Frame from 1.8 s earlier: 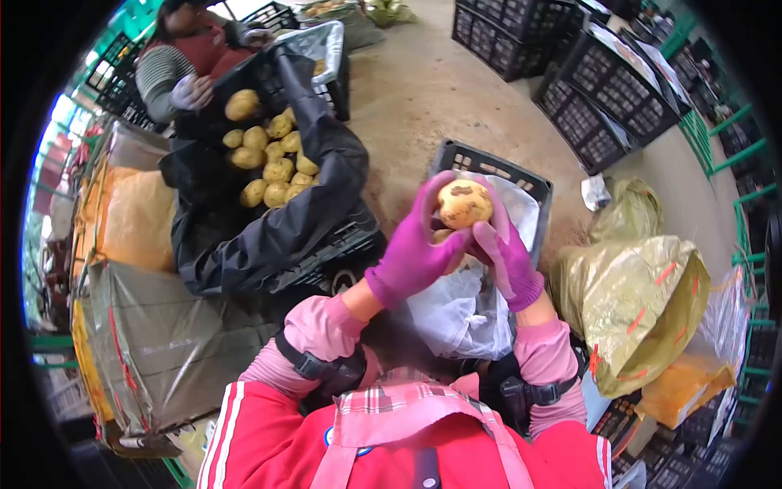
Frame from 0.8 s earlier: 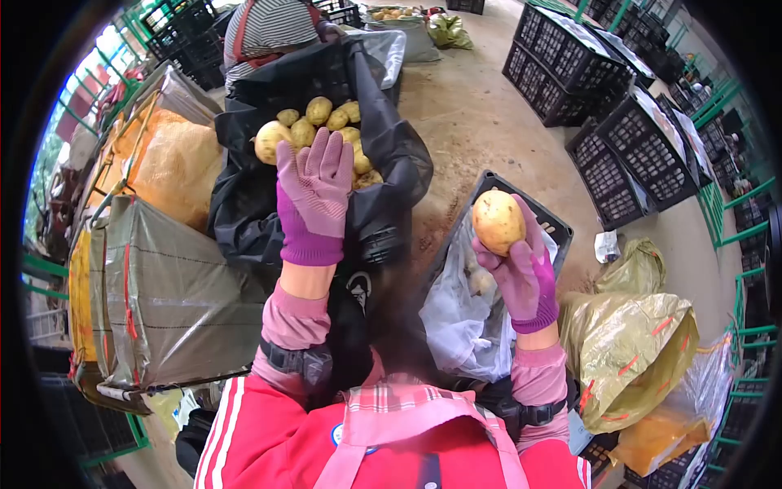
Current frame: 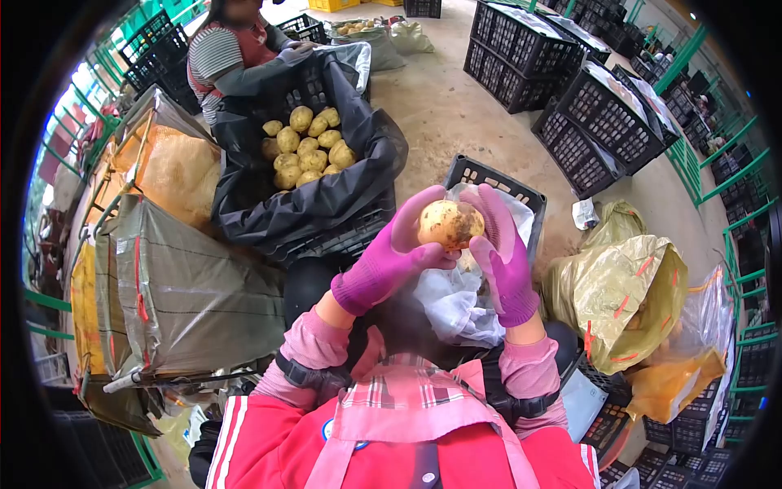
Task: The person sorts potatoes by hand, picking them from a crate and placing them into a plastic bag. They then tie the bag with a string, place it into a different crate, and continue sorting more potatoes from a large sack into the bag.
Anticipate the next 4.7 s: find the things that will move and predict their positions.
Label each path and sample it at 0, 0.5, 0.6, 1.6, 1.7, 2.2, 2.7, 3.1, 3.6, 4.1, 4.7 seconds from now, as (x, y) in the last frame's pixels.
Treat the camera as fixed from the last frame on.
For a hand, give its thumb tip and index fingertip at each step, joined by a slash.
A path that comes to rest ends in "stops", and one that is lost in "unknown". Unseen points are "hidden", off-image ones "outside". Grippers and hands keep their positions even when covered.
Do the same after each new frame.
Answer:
oval yellow potato: (450, 225) (454, 237) (458, 240) (467, 252) (468, 249) hidden hidden hidden hidden hidden hidden
long pale yellow potato: hidden hidden hidden hidden hidden hidden (470, 256) (470, 256) (466, 253) (474, 206) (455, 199)
left hand: (439, 243)/(444, 195) (462, 265)/(440, 198) (466, 271)/(446, 201) (460, 272)/(471, 232) (458, 272)/(466, 228) (301, 157)/(282, 126) (416, 241)/(427, 214) (444, 259)/(459, 235) (438, 260)/(453, 235) (472, 223)/(455, 195) (455, 187)/(444, 176)
right hand: (476, 238)/(484, 188) (478, 226)/(479, 203) (486, 222)/(479, 203) (493, 214)/(475, 211) (504, 212)/(479, 210) (496, 226)/(497, 221) (453, 300)/(472, 298) (444, 247)/(436, 259) (458, 256)/(474, 249) (477, 229)/(471, 177) (455, 223)/(472, 178)

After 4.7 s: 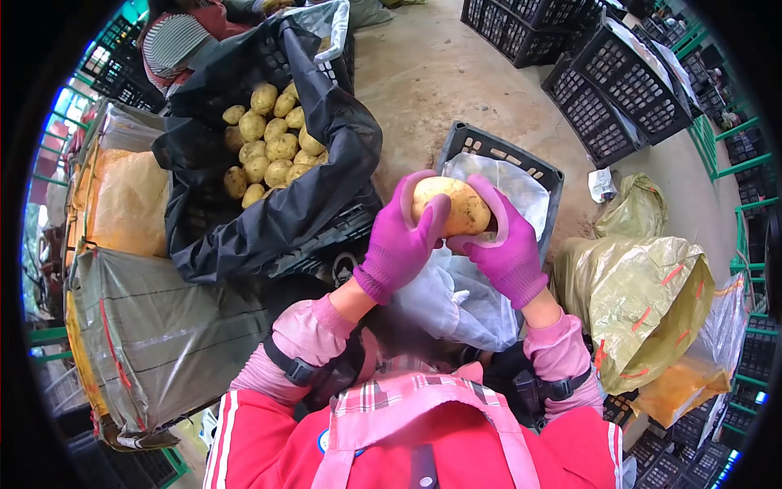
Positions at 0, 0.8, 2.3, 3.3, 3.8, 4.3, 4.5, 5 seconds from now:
large speckled potato: hidden hidden hidden hidden hidden (469, 204) (466, 219) (454, 238)
small round blotchy potato: hidden hidden hidden hidden hidden (465, 229) (469, 240) (473, 302)
left hand: (448, 200)/(433, 177) (441, 187)/(456, 174) (430, 236)/(433, 222) (437, 244)/(441, 228) (449, 247)/(450, 230) (445, 247)/(450, 228) (441, 238)/(445, 218) (453, 260)/(446, 199)
right hand: (449, 247)/(473, 179) (479, 230)/(493, 180) (436, 243)/(442, 240) (465, 216)/(477, 216) (463, 212)/(473, 210) (456, 212)/(474, 214) (472, 215)/(458, 219) (482, 262)/(454, 241)

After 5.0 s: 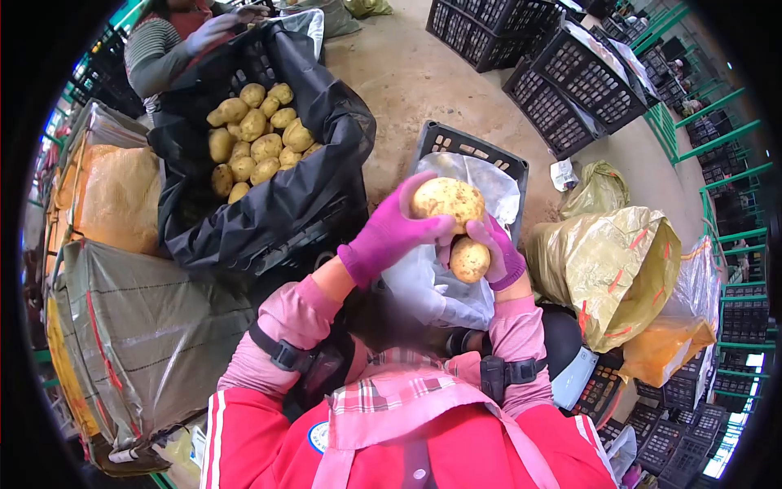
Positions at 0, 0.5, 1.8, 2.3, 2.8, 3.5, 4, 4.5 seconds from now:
large speckled potato: (447, 204) (369, 233) (373, 279) (381, 300) (386, 311) (382, 317) (375, 312) (362, 255)
small round blotchy potato: (469, 259) (443, 221) (396, 233) (395, 233) (407, 246) (410, 255) (407, 261) (261, 131)
left hand: (451, 220)/(436, 175) (365, 244)/(358, 196) (399, 262)/(369, 197) (390, 254)/(386, 212) (399, 266)/(387, 257) (403, 277)/(393, 263) (386, 255)/(396, 250) (323, 214)/(357, 215)
right hand: (476, 219)/(445, 211) (468, 229)/(443, 189) (404, 225)/(411, 191) (391, 262)/(401, 197) (403, 276)/(406, 215) (408, 285)/(410, 224) (404, 290)/(412, 220) (261, 145)/(262, 95)

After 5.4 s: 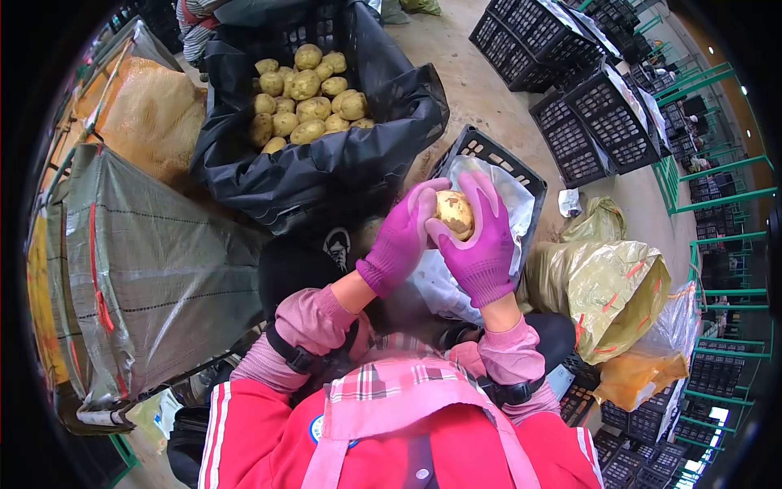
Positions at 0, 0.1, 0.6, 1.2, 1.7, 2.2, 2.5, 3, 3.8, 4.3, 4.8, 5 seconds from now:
large speckled potato: (451, 215) (453, 217) (466, 210) (458, 205) (331, 83) hidden hidden hidden hidden hidden hidden hidden
mud-stained yellow potato: hidden hidden hidden hidden hidden hidden hidden hidden (477, 209) (525, 223) (502, 217) (498, 228)
smooth oblong potato: hidden hidden hidden hidden hidden hidden hidden hidden (459, 217) (477, 193) (403, 313) (403, 313)
left hand: (431, 192)/(447, 186) (437, 199)/(451, 187) (443, 198)/(448, 173) (410, 184)/(427, 181) (423, 203)/(419, 188) (477, 248)/(492, 213) (492, 228)/(499, 198) (496, 216)/(499, 190) (492, 222)/(501, 191) (488, 168)/(481, 169) (483, 192)/(478, 190) (482, 244)/(493, 197)
right hand: (430, 223)/(464, 180) (435, 224)/(456, 189) (477, 214)/(487, 181) (456, 226)/(490, 172) (403, 69)/(406, 38) (470, 239)/(474, 234) (465, 220)/(471, 218) (467, 217)/(465, 218) (495, 208)/(474, 201) (552, 217)/(520, 195) (532, 203)/(506, 193) (522, 209)/(515, 200)

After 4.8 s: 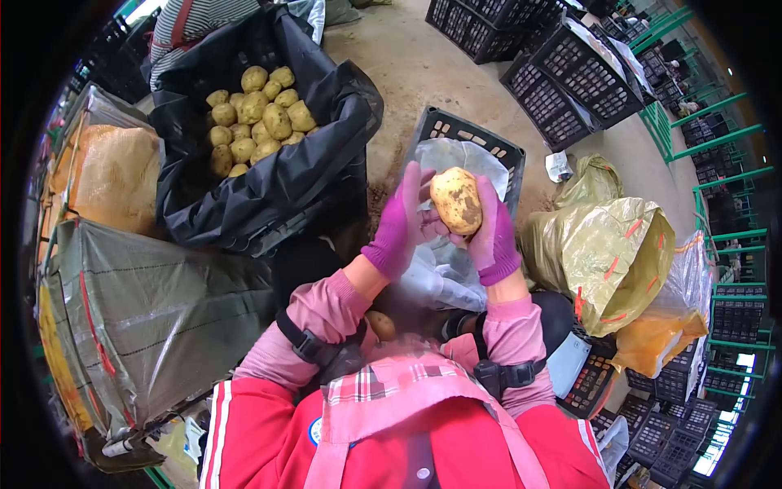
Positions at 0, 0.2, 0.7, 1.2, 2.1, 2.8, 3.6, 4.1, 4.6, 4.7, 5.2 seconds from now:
mud-stained yellow potato: (456, 200) (457, 213) (456, 205) (455, 200) (454, 198) (748, 329) hidden hidden hidden hidden hidden
smooth oblong potato: (380, 325) (380, 325) (380, 325) (380, 325) (380, 325) (380, 325) (380, 325) hidden hidden hidden (277, 315)
left hand: (429, 179)/(432, 176) (447, 232)/(447, 180) (450, 202)/(449, 184) (437, 184)/(448, 168) (421, 175)/(449, 176) (418, 194)/(422, 187) (363, 258)/(367, 260) (273, 302)/(275, 301) (315, 342)/(312, 341) (316, 342)/(313, 339) (254, 332)/(267, 289)
right hand: (486, 179)/(458, 174) (475, 188)/(471, 179) (486, 188)/(477, 179) (483, 192)/(462, 175) (464, 195)/(482, 165) (746, 317)/(755, 346) (548, 191)/(544, 169) (505, 202)/(498, 181) (482, 224)/(478, 208) (469, 230)/(465, 214) (442, 258)/(437, 234)

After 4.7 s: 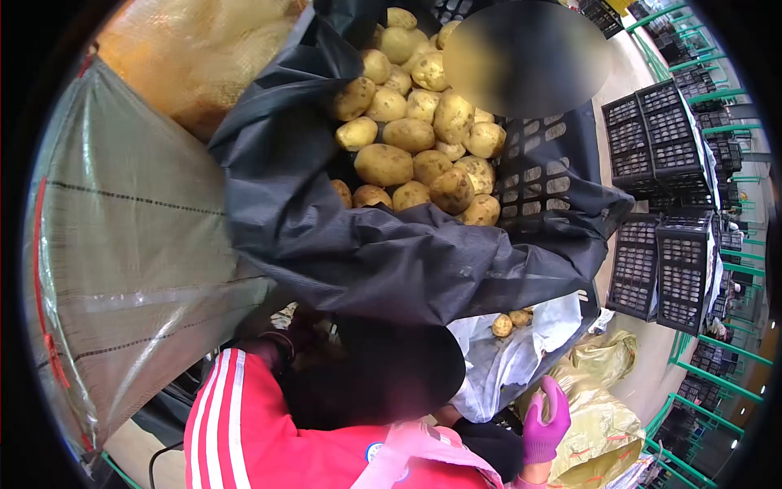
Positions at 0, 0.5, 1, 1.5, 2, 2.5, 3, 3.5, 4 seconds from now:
smooth oblong potato: hidden (308, 369) outside outside outside outside outside (339, 106) hidden
left hand: (303, 332)/(301, 325) (279, 381)/(318, 328) outside/(541, 475) (530, 486)/(544, 434) (539, 448)/(542, 418) (549, 448)/(582, 407) (522, 402)/(533, 371) (444, 406)/(485, 370) (427, 410)/(471, 371)
right hand: (539, 398)/(547, 382) (515, 429)/(530, 412) outside outside/(566, 444) (520, 488)/(583, 439) (506, 452)/(593, 441) (583, 410)/(673, 317) (363, 134)/(382, 116) (344, 186)/(334, 166)

